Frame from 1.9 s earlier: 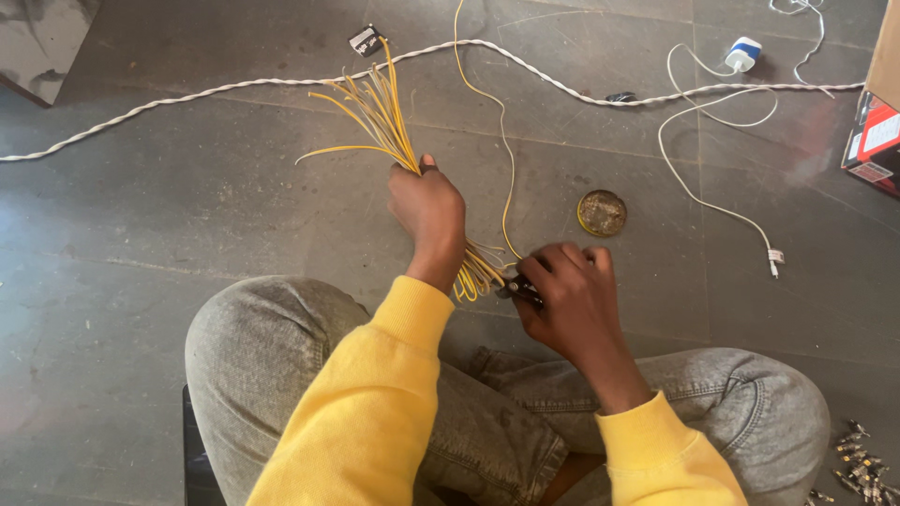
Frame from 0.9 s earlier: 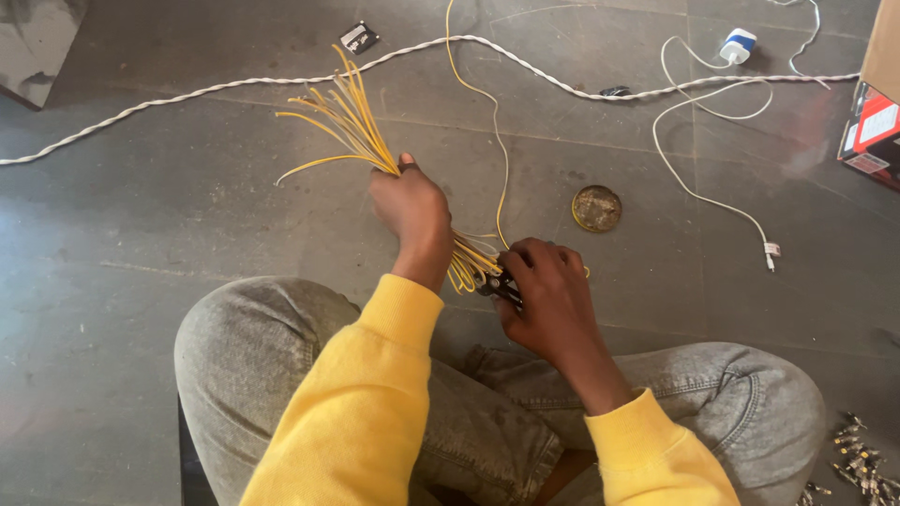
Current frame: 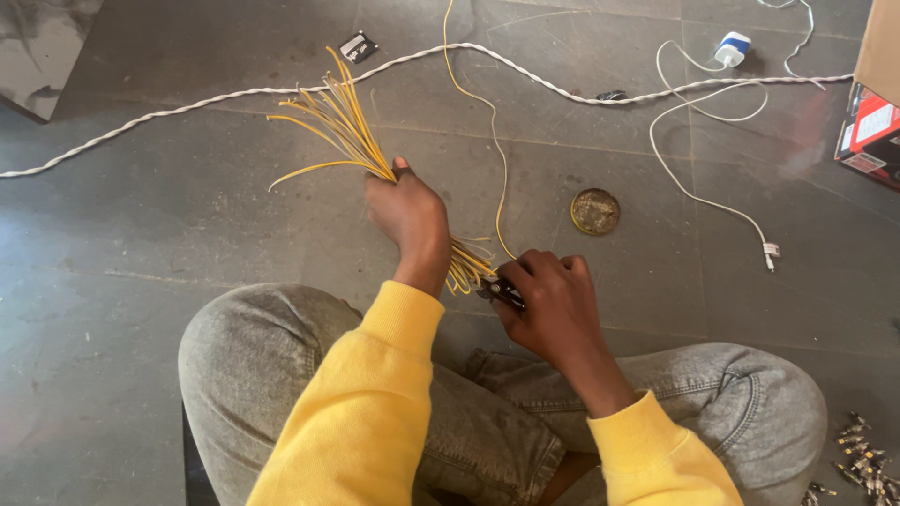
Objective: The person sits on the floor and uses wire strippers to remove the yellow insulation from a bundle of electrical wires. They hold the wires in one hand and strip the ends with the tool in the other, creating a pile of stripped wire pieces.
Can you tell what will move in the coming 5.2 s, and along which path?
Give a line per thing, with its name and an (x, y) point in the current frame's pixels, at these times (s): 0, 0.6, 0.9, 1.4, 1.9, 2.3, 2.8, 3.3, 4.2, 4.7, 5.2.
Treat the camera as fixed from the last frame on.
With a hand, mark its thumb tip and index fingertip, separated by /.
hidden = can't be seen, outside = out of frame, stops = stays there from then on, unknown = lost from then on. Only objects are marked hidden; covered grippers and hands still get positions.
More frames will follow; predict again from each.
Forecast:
bundle of yellow and white wires: (409, 198) (409, 199) (410, 197) (402, 199) (407, 206) (405, 208) (409, 207) (403, 209) (433, 223) (424, 219) (416, 222)
left hand: (398, 160)/(394, 171) (396, 160)/(394, 174) (398, 157)/(394, 171) (386, 156)/(391, 168) (391, 170)/(403, 181) (388, 173)/(404, 188) (397, 171)/(408, 184) (392, 176)/(405, 186) (425, 198)/(438, 195) (411, 189)/(429, 191) (402, 189)/(422, 203)
right hand: (500, 302)/(503, 277) (492, 306)/(495, 263) (490, 308)/(494, 268) (501, 295)/(508, 280) (493, 307)/(498, 274) (482, 302)/(491, 277) (478, 307)/(484, 279) (487, 293)/(502, 285) (503, 304)/(503, 276) (502, 302)/(503, 269) (490, 306)/(497, 278)

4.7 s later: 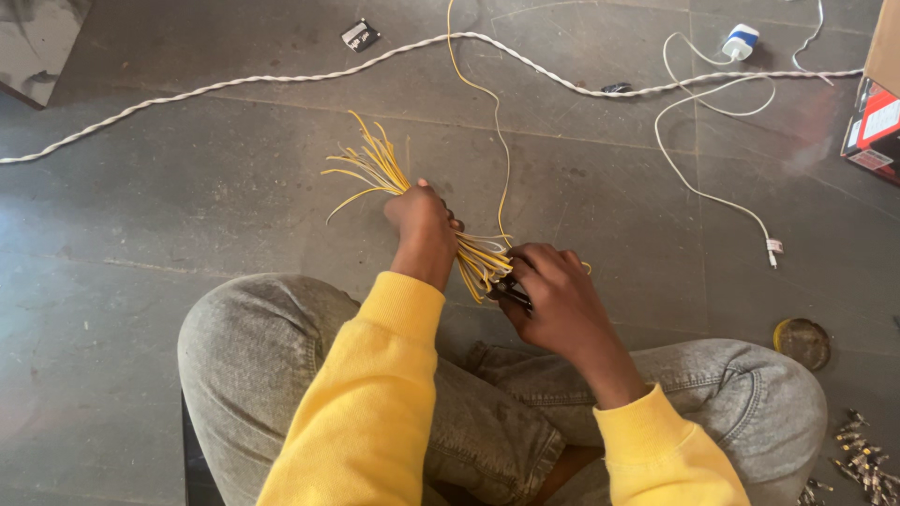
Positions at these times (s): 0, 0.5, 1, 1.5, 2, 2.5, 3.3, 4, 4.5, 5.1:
bundle of yellow and white wires: (427, 216) (419, 219) (414, 218) (417, 214) (412, 215) (420, 218) (433, 179) (448, 192) (447, 204) (439, 209)
wire strippers with red and blue handles: (513, 294) (511, 298) (510, 292) (510, 295) (512, 292) (508, 297) (540, 289) (545, 285) (543, 291) (535, 290)
left hand: (415, 187)/(433, 189) (406, 186)/(426, 200) (400, 189)/(419, 194) (402, 180)/(417, 194) (398, 180)/(416, 196) (408, 184)/(412, 197) (413, 118)/(435, 136) (434, 130)/(450, 148) (444, 154)/(456, 170) (438, 168)/(448, 179)
right hand: (505, 300)/(507, 267) (493, 304)/(501, 276) (504, 301)/(508, 277) (505, 301)/(508, 279) (511, 304)/(510, 275) (517, 308)/(515, 291) (512, 285)/(534, 283) (513, 296)/(523, 297) (508, 301)/(509, 271) (512, 300)/(509, 278)

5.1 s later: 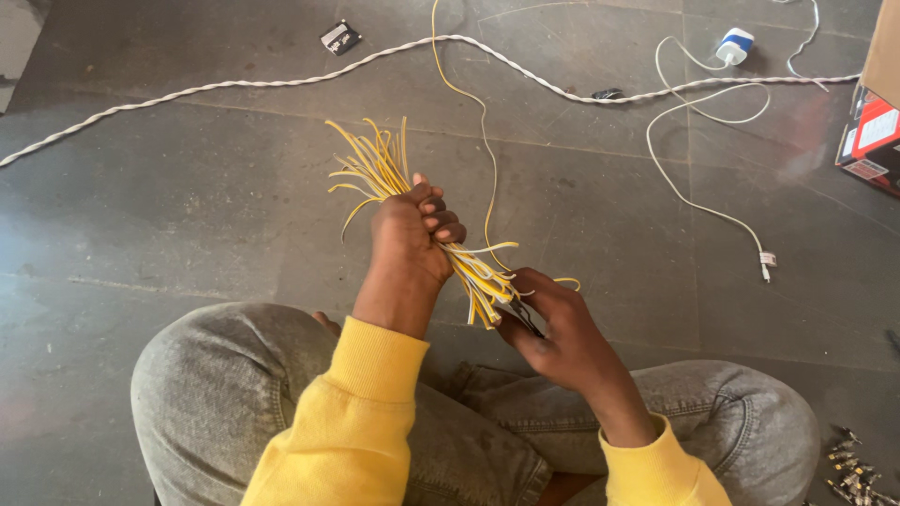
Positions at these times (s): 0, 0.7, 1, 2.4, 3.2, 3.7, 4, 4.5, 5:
bundle of yellow and white wires: (423, 222) (419, 223) (419, 223) (412, 219) (407, 220) (442, 235) (420, 230) (420, 236) (425, 242)
wire strippers with red and blue handles: (525, 315) (522, 316) (517, 319) (516, 311) (528, 311) (540, 294) (531, 295) (512, 314) (511, 324)
left hand: (421, 178)/(432, 190) (412, 176)/(423, 190) (415, 180)/(422, 190) (402, 176)/(415, 191) (395, 170)/(405, 190) (452, 199)/(454, 205) (424, 190)/(430, 207) (416, 197)/(422, 208) (407, 203)/(422, 213)
right hand: (500, 325)/(496, 302) (489, 325)/(492, 302) (481, 330)/(484, 295) (490, 317)/(510, 311) (508, 311)/(514, 296) (515, 295)/(518, 280) (541, 308)/(525, 284) (532, 327)/(509, 289) (515, 323)/(515, 315)

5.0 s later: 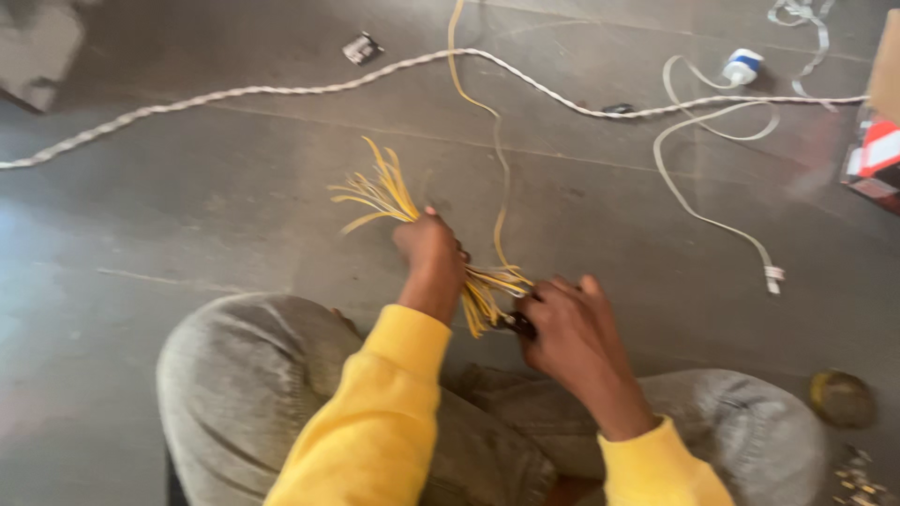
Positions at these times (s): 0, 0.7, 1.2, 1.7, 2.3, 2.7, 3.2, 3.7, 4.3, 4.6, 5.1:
bundle of yellow and white wires: (439, 245) (444, 236) (456, 204) (461, 198) (470, 197) (455, 212) (454, 203) (456, 200) (465, 191) (437, 192) (441, 187)
wire strippers with red and blue handles: (520, 325) (553, 304) (545, 333) (536, 321) (538, 317) (536, 307) (534, 312) (529, 315) (526, 315) (531, 314) (535, 321)
left hand: (423, 207)/(437, 217) (437, 201)/(445, 205) (452, 153)/(469, 176) (473, 149)/(485, 177) (490, 159)/(494, 186) (456, 163)/(468, 189) (461, 155)/(473, 183) (465, 155)/(477, 183) (484, 156)/(491, 182) (436, 147)/(456, 172) (443, 146)/(466, 175)
right hand: (524, 323)/(525, 316) (535, 316)/(534, 297) (525, 352)/(511, 346) (520, 341)/(505, 321) (509, 329)/(511, 322) (531, 311)/(530, 288) (509, 314)/(516, 302) (494, 313)/(517, 318) (494, 321)/(517, 325) (504, 326)/(513, 329) (499, 323)/(517, 336)

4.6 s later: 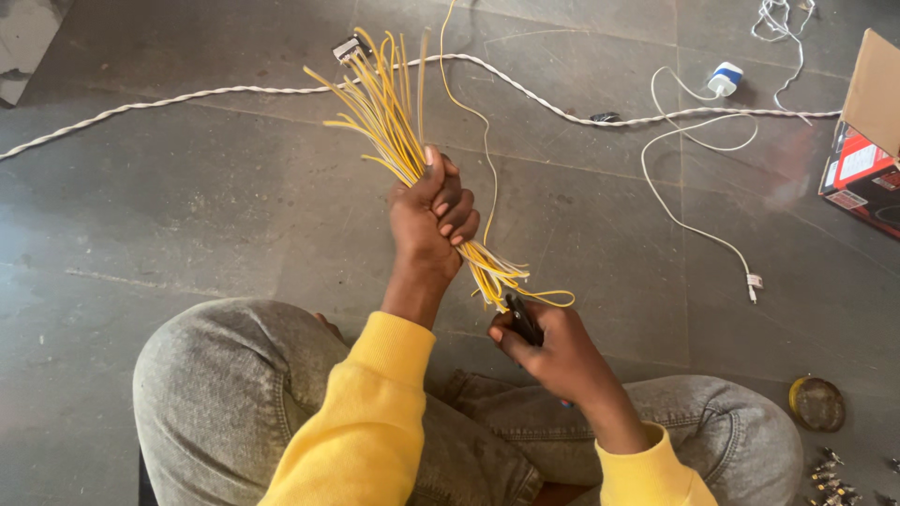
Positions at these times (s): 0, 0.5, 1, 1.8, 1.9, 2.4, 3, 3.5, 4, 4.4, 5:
bundle of yellow and white wires: (429, 194) (434, 189) (433, 191) (422, 206) (419, 201) (406, 142) (445, 144) (471, 164) (478, 161) (489, 157) (395, 148)
wire strippers with red and blue handles: (523, 320) (527, 327) (521, 329) (571, 288) (576, 281) (566, 281) (500, 284) (515, 296) (523, 295) stops
long yellow wire: (487, 149) (487, 149) (487, 149) (483, 143) (482, 140) (490, 132) stops
left hand: (429, 148)/(449, 174) (437, 147)/(460, 177) (435, 150)/(459, 180) (419, 151)/(434, 177) (415, 156)/(429, 179) (430, 126)/(434, 133) (445, 99)/(455, 119) (478, 127)/(474, 139) (489, 127)/(482, 134) (505, 131)/(495, 138) (382, 115)/(389, 117)
right hand: (496, 332)/(504, 335) (492, 330)/(509, 343) (493, 337)/(490, 336) (551, 293)/(556, 286) (555, 288)/(559, 283) (542, 290)/(543, 285) (478, 292)/(472, 277) (487, 297)/(488, 300) (490, 287)/(499, 300) (493, 288)/(491, 302) (507, 300)/(514, 299)

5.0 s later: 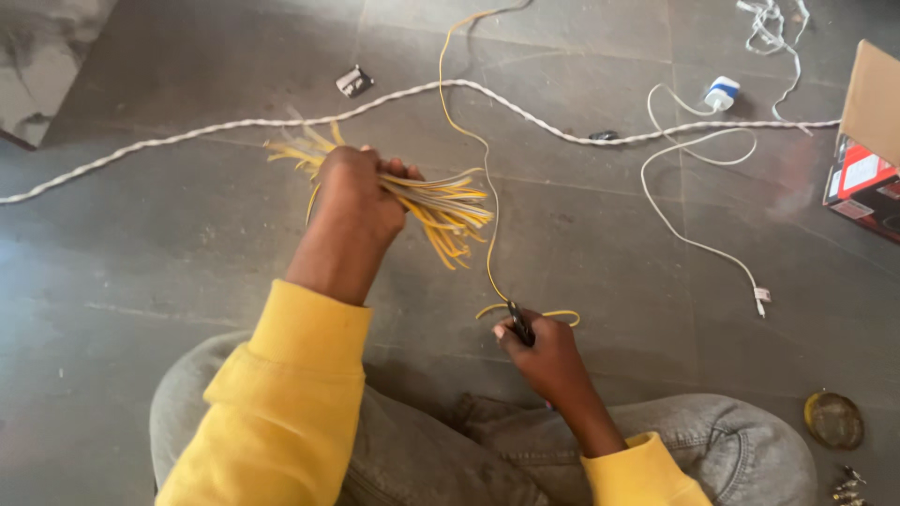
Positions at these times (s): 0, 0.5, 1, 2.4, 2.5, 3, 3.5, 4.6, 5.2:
bundle of yellow and white wires: (380, 183) (382, 153) (365, 181) (401, 186) (411, 192) (427, 159) (341, 112) (368, 138) (381, 125)
wire strippers with red and blue handles: (522, 327) (521, 333) (522, 329) (479, 268) (468, 242) (486, 205) (488, 192) (446, 157) (457, 136)
left hand: (365, 151)/(373, 153) (379, 120)/(386, 124) (376, 187)/(374, 190) (413, 183)/(410, 173) (431, 195)/(439, 192) (443, 158)/(452, 153) (350, 108)/(347, 88) (387, 117)/(389, 132) (404, 117)/(397, 127)
right hand: (499, 331)/(506, 329) (497, 338)/(503, 338) (495, 333)/(500, 334) (473, 233)/(450, 233) (464, 199)/(443, 201) (483, 159)/(474, 169) (470, 160)/(471, 168) (441, 109)/(432, 120) (435, 94)/(432, 112)

